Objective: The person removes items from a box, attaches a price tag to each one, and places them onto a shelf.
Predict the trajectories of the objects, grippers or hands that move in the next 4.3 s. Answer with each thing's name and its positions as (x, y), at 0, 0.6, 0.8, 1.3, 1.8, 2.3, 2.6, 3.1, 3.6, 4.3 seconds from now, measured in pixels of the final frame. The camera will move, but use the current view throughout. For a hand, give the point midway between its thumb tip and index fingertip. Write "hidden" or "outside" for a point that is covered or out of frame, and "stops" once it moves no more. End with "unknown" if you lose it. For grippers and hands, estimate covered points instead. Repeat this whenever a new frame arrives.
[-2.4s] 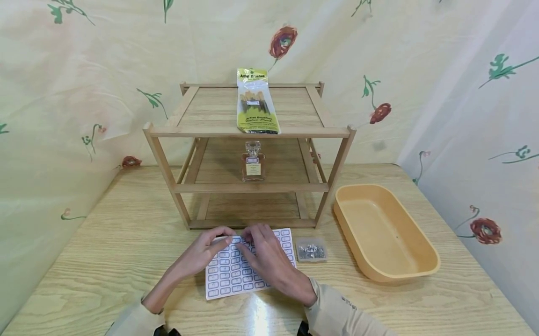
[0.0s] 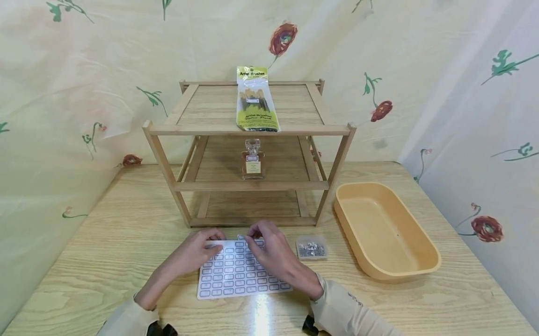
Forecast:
small price tag sticker: (243, 237) (246, 236) (246, 236) (245, 237) (247, 238) (256, 236) (262, 235) (273, 234) (284, 235) (293, 236)
left hand: (232, 245) (231, 241) (236, 236) (248, 238) (251, 237) (261, 234) (266, 234) (277, 233) (289, 234) (298, 236)
right hand: (256, 239) (259, 238) (260, 237) (259, 238) (262, 238) (270, 236) (277, 235) (288, 233) (299, 235) (307, 237)

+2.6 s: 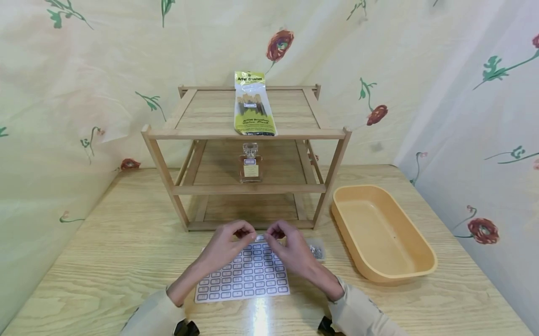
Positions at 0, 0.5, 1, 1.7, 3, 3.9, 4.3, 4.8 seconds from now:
small price tag sticker: (260, 238) (271, 237) (282, 238) (291, 239) (301, 243) (307, 248) stops
left hand: (264, 237) (275, 236) (286, 237) (295, 239) (307, 243) (311, 247) stops
right hand: (275, 237) (286, 236) (296, 237) (305, 240) (317, 242) (322, 246) stops

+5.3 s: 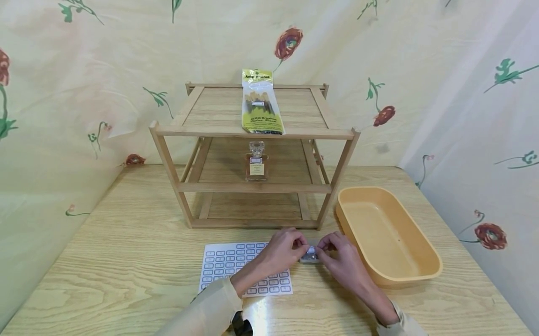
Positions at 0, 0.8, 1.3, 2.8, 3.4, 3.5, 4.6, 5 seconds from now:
small price tag sticker: (312, 250) (311, 251) (312, 251) (311, 251) (305, 248) (304, 248) (293, 239) (290, 235)
small clear plastic box of metal pins: (312, 253) (312, 253) (312, 253) (312, 251) (307, 249) (306, 249) (293, 240) (291, 236)
left hand: (316, 249) (317, 250) (316, 250) (314, 249) (308, 246) (307, 245) (277, 233) (264, 227)
right hand: (327, 251) (326, 252) (327, 250) (325, 250) (319, 250) (318, 249) (307, 239) (305, 236)

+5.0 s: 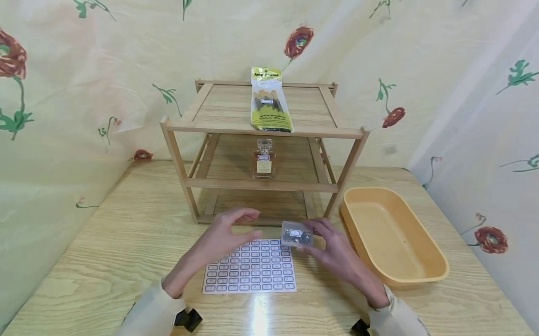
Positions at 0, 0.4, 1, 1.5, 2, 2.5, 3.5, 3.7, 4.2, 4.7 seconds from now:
small price tag sticker: (296, 233) (291, 229) (286, 227) (284, 226) (283, 225) (282, 225) (280, 224) (279, 223) (276, 219) (271, 212)
small clear plastic box of metal pins: (297, 234) (294, 231) (289, 229) (286, 228) (285, 226) (284, 227) (282, 226) (282, 225) (278, 220) (272, 213)
left hand: (269, 224) (258, 220) (230, 210) (209, 202) (191, 192) (186, 184) (195, 177) stops
right hand: (310, 235) (306, 232) (302, 229) (299, 229) (297, 227) (296, 227) (294, 226) (293, 225) (290, 222) (284, 215)

